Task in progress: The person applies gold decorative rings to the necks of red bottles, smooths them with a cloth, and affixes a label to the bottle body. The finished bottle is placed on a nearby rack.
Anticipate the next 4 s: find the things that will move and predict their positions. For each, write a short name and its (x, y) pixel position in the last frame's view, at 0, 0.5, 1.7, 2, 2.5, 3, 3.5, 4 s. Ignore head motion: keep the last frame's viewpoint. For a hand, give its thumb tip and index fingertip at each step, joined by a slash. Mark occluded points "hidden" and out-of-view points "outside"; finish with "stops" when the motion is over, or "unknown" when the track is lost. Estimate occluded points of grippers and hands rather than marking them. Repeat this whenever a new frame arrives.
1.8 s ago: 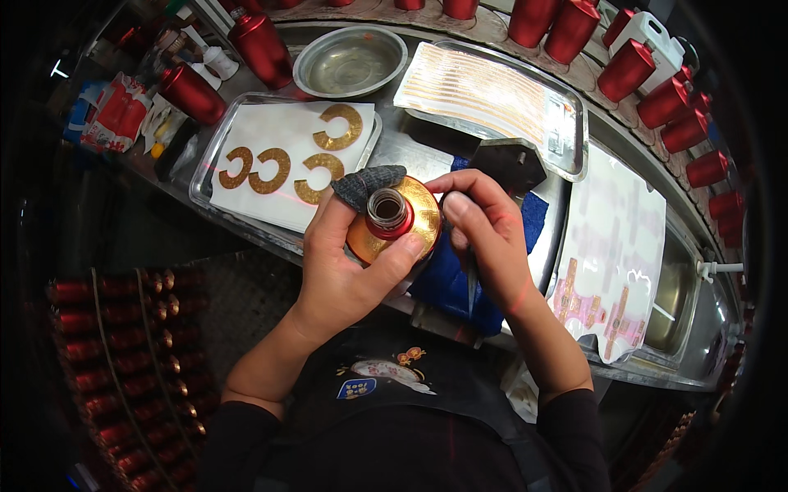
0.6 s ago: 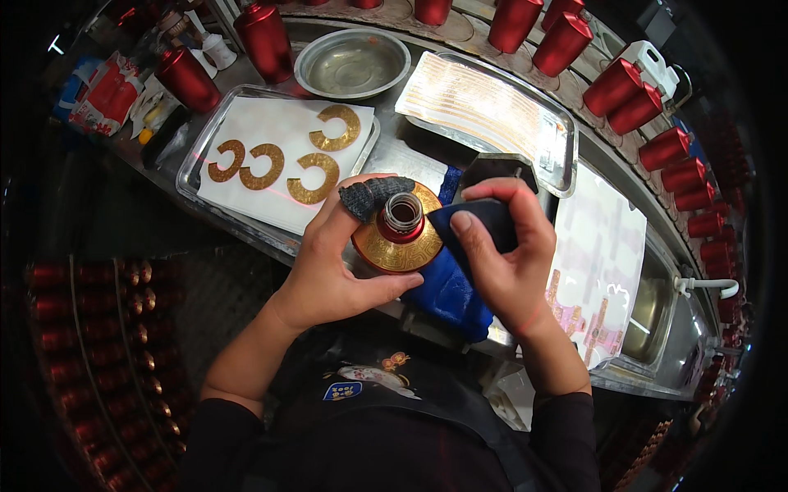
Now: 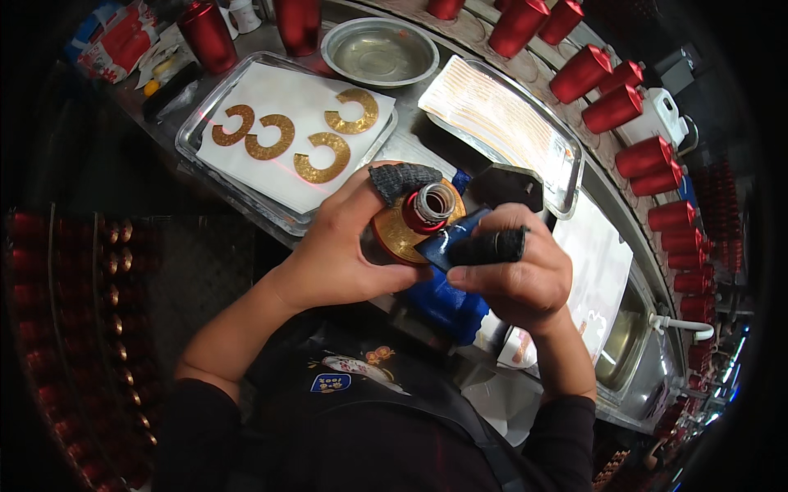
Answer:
red bottle with gold shoulder ring: (412, 225) (426, 223) (425, 227) (432, 225) (433, 224) (422, 228) (421, 240) (420, 233)
blue plastic scraper: (453, 242) (416, 277) (441, 260) (428, 252) (413, 265) (495, 234) (510, 249) (496, 252)
left hand: (417, 268)/(423, 182) (446, 254)/(412, 188) (425, 277)/(429, 180) (434, 264)/(430, 193) (434, 256)/(404, 187) (426, 272)/(418, 199) (395, 291)/(415, 196) (429, 281)/(418, 210)
right hand: (456, 280)/(459, 276) (429, 301)/(414, 293) (446, 284)/(445, 272) (430, 281)/(420, 262) (414, 303)/(399, 283) (484, 225)/(501, 212) (503, 221)/(515, 204) (492, 227)/(504, 217)

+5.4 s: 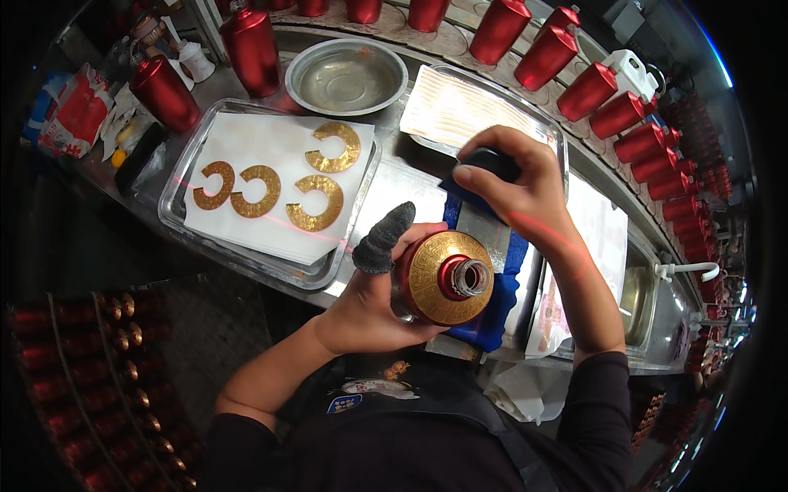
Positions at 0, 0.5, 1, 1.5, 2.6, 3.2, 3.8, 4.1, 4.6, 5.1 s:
red bottle with gold shoulder ring: (440, 278) (438, 271) (413, 243) (505, 294) (494, 269) (502, 255) (499, 255) (502, 256) (508, 256) (514, 253)
blue plastic scraper: (480, 176) (484, 305) (429, 271) hidden (496, 336) (518, 333) (540, 328) (545, 311) (543, 321) (538, 326)
left hand: (446, 327)/(441, 224) (469, 307)/(413, 237) (434, 291)/(389, 202) (536, 265)/(468, 223) (511, 263)/(445, 228) (495, 280)/(443, 236) (502, 294)/(450, 242) (494, 295)/(450, 236) (493, 282)/(454, 232) (503, 278)/(455, 224)
right hand: (448, 195)/(460, 173) (482, 323)/(481, 327) (442, 303)/(429, 287) (471, 370)/(523, 302) (469, 340)/(511, 285) (516, 285)/(527, 228) (533, 287)/(536, 268) (545, 271)/(545, 272) (554, 274)/(540, 278) (539, 286)/(540, 286)

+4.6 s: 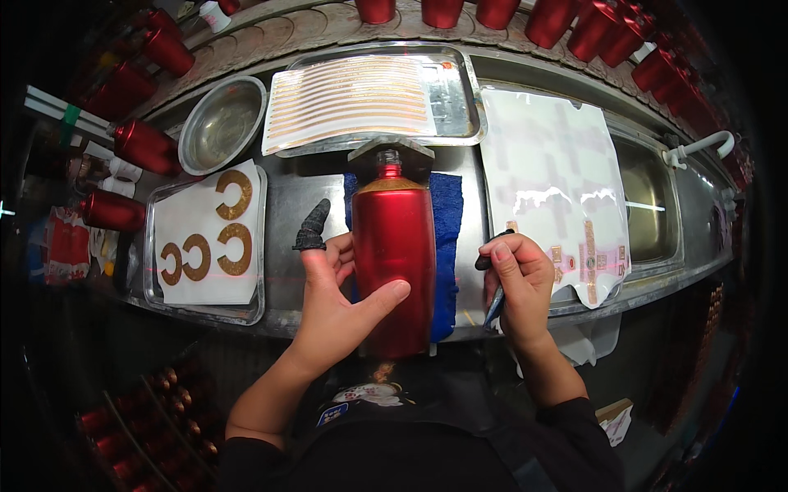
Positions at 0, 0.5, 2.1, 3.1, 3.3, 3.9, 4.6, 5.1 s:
red bottle with gold shoulder ring: (394, 262) (391, 263) (396, 293) (396, 293) (396, 293) (401, 283) (403, 275) (403, 269)
blue plastic scraper: (494, 307) (494, 309) (553, 241) (484, 380) (484, 381) (485, 375) (485, 384) (487, 382)
left hand: (404, 284)/(352, 236) (411, 280)/(345, 230) (517, 137)/(495, 108) (382, 328)/(356, 293) (377, 324)/(341, 279) (392, 326)/(360, 274) (394, 327)/(359, 272) (399, 328)/(360, 270)
right hand: (497, 244)/(481, 252) (486, 259)/(489, 258) (520, 177)/(501, 135) (457, 330)/(465, 335) (460, 330)/(467, 334) (460, 324)/(467, 330) (461, 333)/(467, 338) (466, 330)/(471, 335)

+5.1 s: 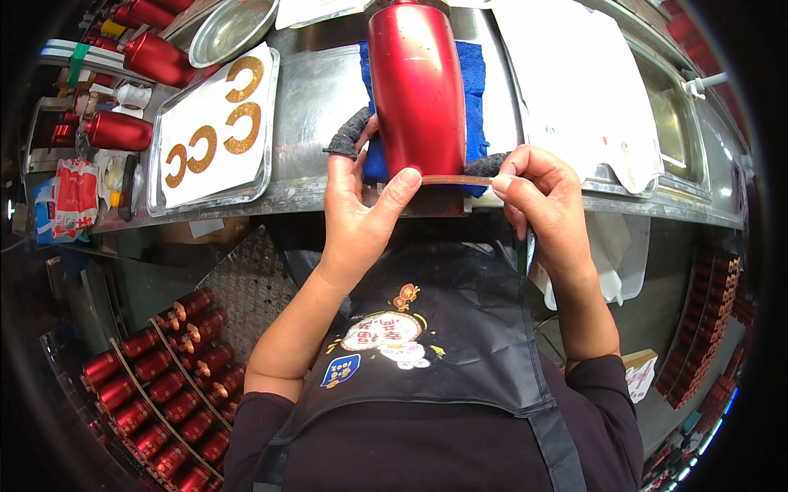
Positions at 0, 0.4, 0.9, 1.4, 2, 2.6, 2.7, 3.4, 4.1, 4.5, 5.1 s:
blue plastic scraper: (531, 251) (530, 250) (530, 248) (527, 246) (517, 235) (520, 243) (521, 244) (539, 249) (538, 239) (524, 236) (529, 240)
thin gold decal strip: (456, 180) (451, 178) (456, 180) (455, 177) (460, 175) (441, 179) (439, 179) (454, 177) (464, 175) (456, 176) (444, 177)
left hand: (416, 172)/(369, 115) (391, 165)/(362, 115) (417, 172)/(372, 117) (411, 217)/(394, 197) (415, 212)/(405, 197) (422, 192)/(416, 132) (408, 209)/(397, 155) (399, 211)/(403, 180) (407, 202)/(430, 174) (446, 187)/(438, 179) (404, 215)/(402, 174)
right hand: (497, 176)/(504, 186) (497, 176)/(502, 186) (499, 180)/(503, 187) (495, 174)/(502, 184) (486, 170)/(492, 178) (480, 180)/(484, 184) (484, 182)/(489, 186) (509, 180)/(515, 186) (507, 172)/(511, 179) (491, 174)/(494, 176) (489, 178)/(496, 183)

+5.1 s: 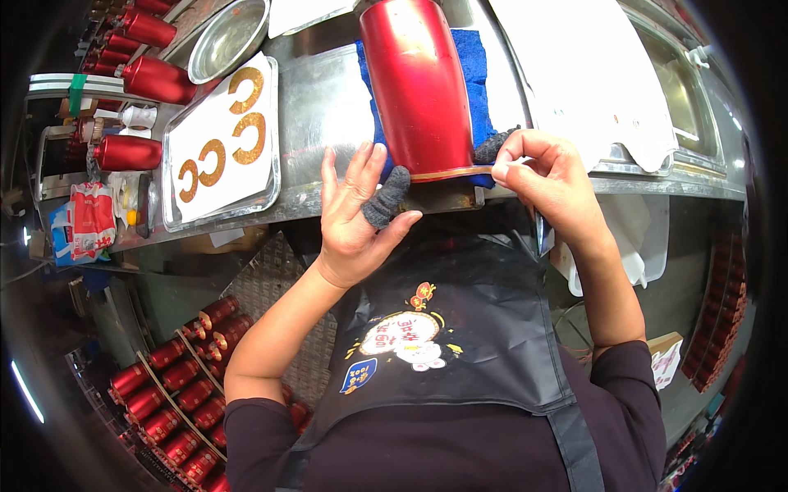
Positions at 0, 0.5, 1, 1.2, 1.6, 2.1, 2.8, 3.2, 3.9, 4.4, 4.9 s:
blue plastic scraper: (540, 232) (536, 229) (531, 237) (532, 231) (533, 226) (521, 234) (525, 227) (518, 232) (533, 228) (534, 237) (519, 233)
thin gold decal strip: (448, 173) (476, 168) (442, 176) (445, 175) (462, 172) (438, 175) (468, 169) (437, 176) (458, 172) (454, 173) (469, 171)
left hand: (412, 216)/(406, 174) (438, 196)/(446, 180) (412, 210)/(394, 162) (411, 214)/(404, 176) (421, 199)/(431, 177) (423, 186)/(404, 132) (426, 197)/(436, 176) (424, 179)/(413, 130) (419, 207)/(422, 177) (404, 207)/(406, 178) (443, 183)/(453, 149)
right hand: (494, 172)/(502, 176) (490, 167)/(497, 173) (484, 175)/(491, 179) (487, 170)/(495, 177) (490, 165)/(496, 174) (479, 172)/(483, 176) (484, 165)/(487, 173) (477, 173)/(478, 175) (494, 165)/(498, 174) (495, 168)/(501, 177) (482, 169)/(486, 172)

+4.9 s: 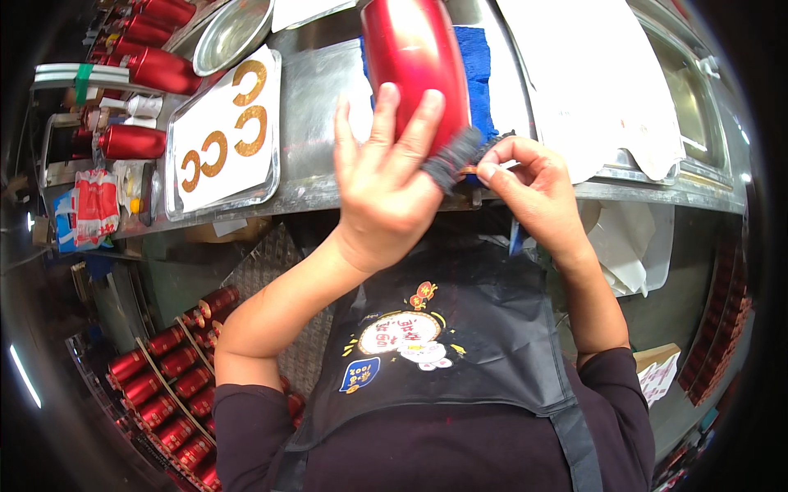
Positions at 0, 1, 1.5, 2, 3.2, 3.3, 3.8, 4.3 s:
blue plastic scraper: (516, 236) (522, 235) (509, 244) (462, 248) (468, 245) (475, 242) (469, 257) (453, 245)
thin gold decal strip: (468, 171) (472, 171) (429, 178) (450, 174) (434, 174) (444, 172) (428, 175) (425, 176)
left hand: (441, 182)/(452, 148) (430, 195)/(443, 175) (406, 195)/(380, 143) (420, 174)/(399, 133) (417, 206)/(414, 181) (417, 204)/(420, 185) (424, 189)/(398, 138) (413, 204)/(415, 175)
right hand: (481, 170)/(485, 173) (484, 170)/(490, 176) (473, 174)/(480, 173) (432, 175)/(474, 154) (445, 169)/(472, 153) (454, 166)/(472, 152) (451, 189)/(468, 151) (439, 167)/(467, 139)

